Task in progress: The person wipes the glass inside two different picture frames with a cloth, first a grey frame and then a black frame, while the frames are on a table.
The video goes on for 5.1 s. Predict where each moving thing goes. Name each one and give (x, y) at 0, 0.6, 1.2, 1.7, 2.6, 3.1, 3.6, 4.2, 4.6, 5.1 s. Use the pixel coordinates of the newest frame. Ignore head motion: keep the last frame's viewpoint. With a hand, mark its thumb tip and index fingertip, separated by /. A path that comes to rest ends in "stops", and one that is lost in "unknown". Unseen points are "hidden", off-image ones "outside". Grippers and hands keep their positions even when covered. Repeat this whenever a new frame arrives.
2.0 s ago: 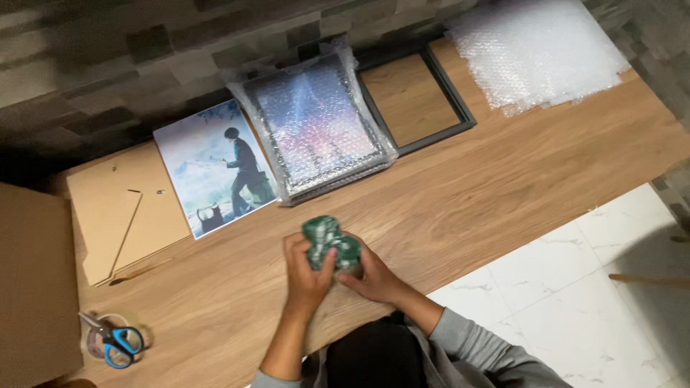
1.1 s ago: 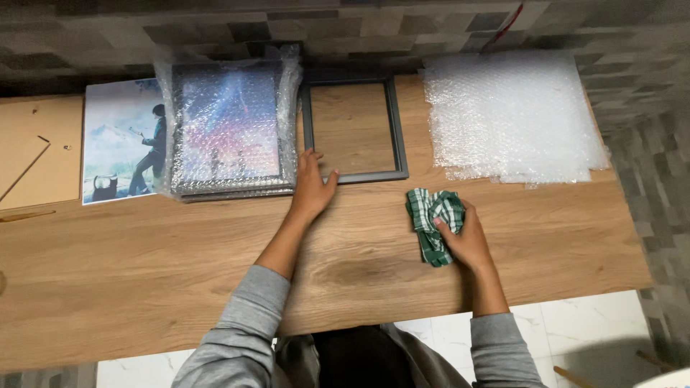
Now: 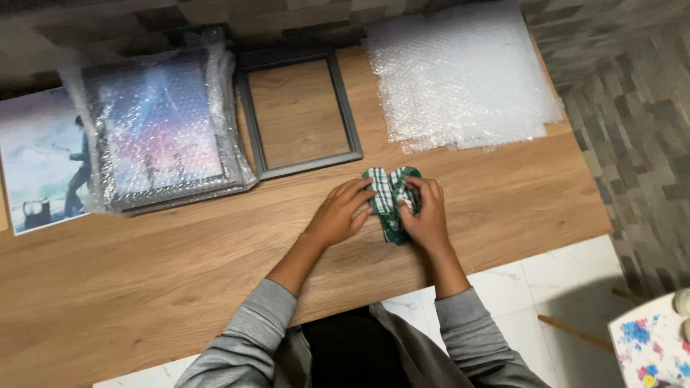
grey picture frame with glass: (299, 113) (295, 112) (297, 114) (301, 116) (248, 253) (151, 309) (154, 303) (154, 301) (158, 301) (187, 286)
left hand: (370, 209)/(376, 193) (280, 139)/(248, 119) (274, 138)/(242, 119) (269, 137)/(244, 121) (181, 286)/(178, 280) (106, 365)/(85, 353) (86, 365)/(103, 367) (49, 342)/(79, 342) (88, 315)/(86, 298) (118, 299)/(114, 282)
right hand: (398, 202)/(403, 178) (337, 116)/(350, 99) (339, 118)/(347, 103) (348, 119)/(357, 103) (288, 228)/(283, 199) (167, 270)/(152, 246) (157, 265)/(144, 244) (174, 253)/(158, 235) (166, 258)/(150, 241) (241, 263)/(251, 239)

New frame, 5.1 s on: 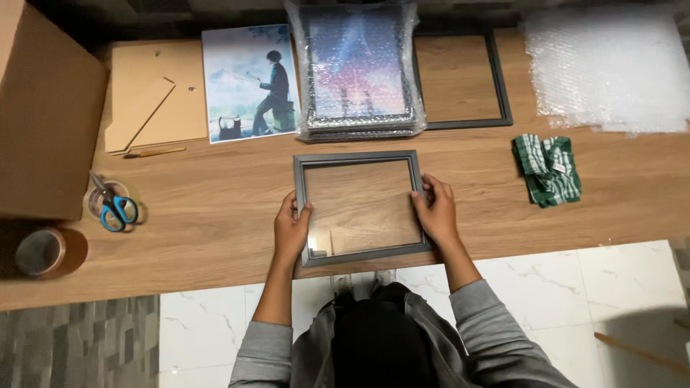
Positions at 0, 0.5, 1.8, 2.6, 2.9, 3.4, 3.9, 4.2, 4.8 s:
green and white checked cloth: (547, 169) (547, 169) (377, 207) (358, 195) (359, 202) (358, 195) (364, 182) (405, 180) (448, 183)
right hand: (415, 193)/(426, 173) (464, 180)/(475, 163) (361, 238)/(336, 222) (329, 215)/(313, 204) (332, 226)/(314, 218) (329, 217)/(312, 208) (330, 190)/(321, 174) (372, 181)/(366, 166) (419, 182)/(414, 168)

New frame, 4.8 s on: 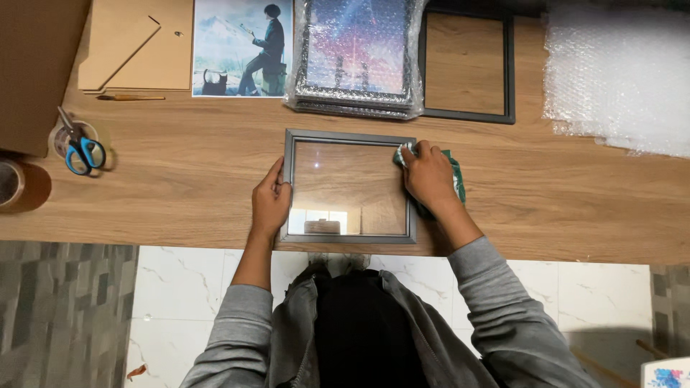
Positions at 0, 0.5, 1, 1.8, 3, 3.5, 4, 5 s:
green and white checked cloth: (437, 174) (446, 206) (402, 218) (349, 212) (352, 192) (337, 166) (384, 169) (426, 195)
right hand: (407, 168)/(405, 153) (418, 223)/(405, 211) (376, 244)/(359, 237) (326, 244)/(308, 238) (322, 210)/(304, 197) (299, 173)/(288, 155) (349, 165)/(345, 146) (395, 202)/(380, 184)

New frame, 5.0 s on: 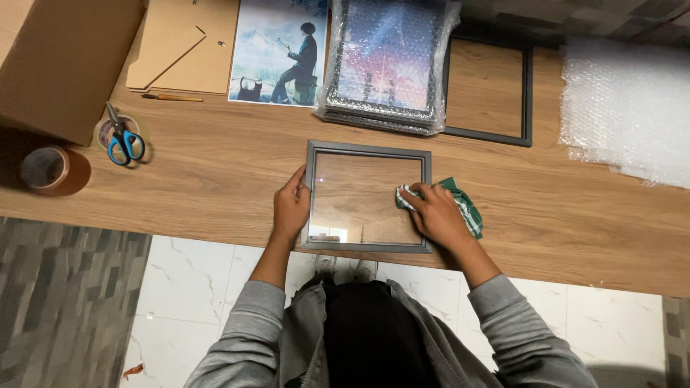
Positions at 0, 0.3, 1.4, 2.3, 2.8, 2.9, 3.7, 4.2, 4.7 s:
green and white checked cloth: (445, 205) (434, 187) (404, 204) (373, 219) (356, 214) (359, 209) (361, 188) (361, 184) (368, 173)
right hand: (414, 210)/(401, 192) (399, 186)/(391, 168) (373, 215)/(357, 199) (351, 244)/(334, 247) (329, 233)/(310, 229) (330, 224)/(311, 217) (331, 197)/(314, 185) (330, 193)/(315, 178) (336, 176)/(326, 157)

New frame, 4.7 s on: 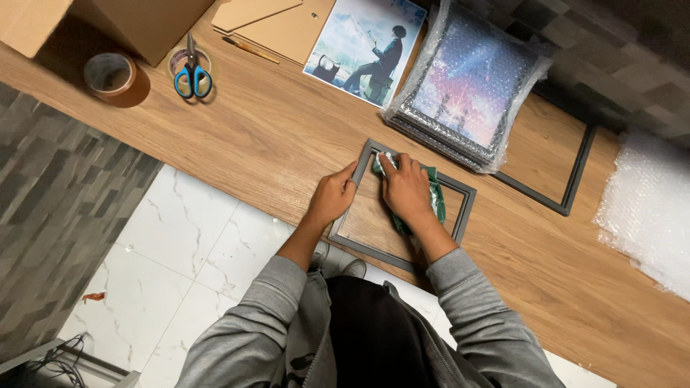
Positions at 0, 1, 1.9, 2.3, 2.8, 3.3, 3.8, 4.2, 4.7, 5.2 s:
green and white checked cloth: (417, 189) (489, 238) (489, 296) (487, 279) (489, 239) (489, 249) (495, 234) (478, 206) (421, 174) (433, 180)
right hand: (385, 180)/(381, 159) (469, 220)/(468, 201) (453, 295)/(447, 273) (460, 262)/(455, 241) (468, 218)/(468, 201) (464, 232)/(465, 212) (478, 214)/(476, 194) (447, 194)/(441, 176) (388, 165)/(379, 149) (401, 173)/(392, 158)

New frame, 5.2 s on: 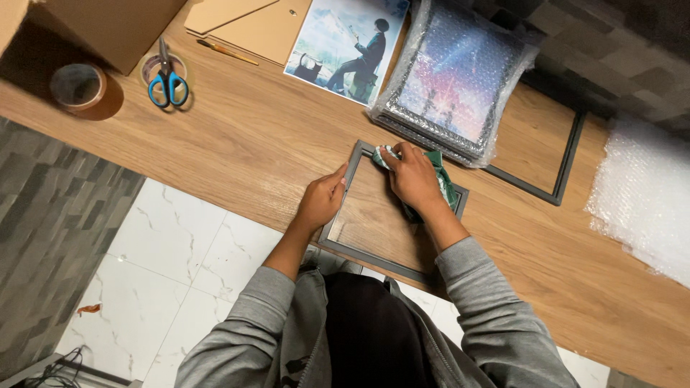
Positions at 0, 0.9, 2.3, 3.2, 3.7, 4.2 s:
green and white checked cloth: (424, 178) (493, 231) (459, 301) (375, 263) (372, 259) (375, 243)
right hand: (391, 172)/(381, 157) (466, 216)/(460, 201) (428, 295)/(419, 279) (339, 262)/(326, 247) (337, 253)/(324, 237) (343, 230)/(335, 212)

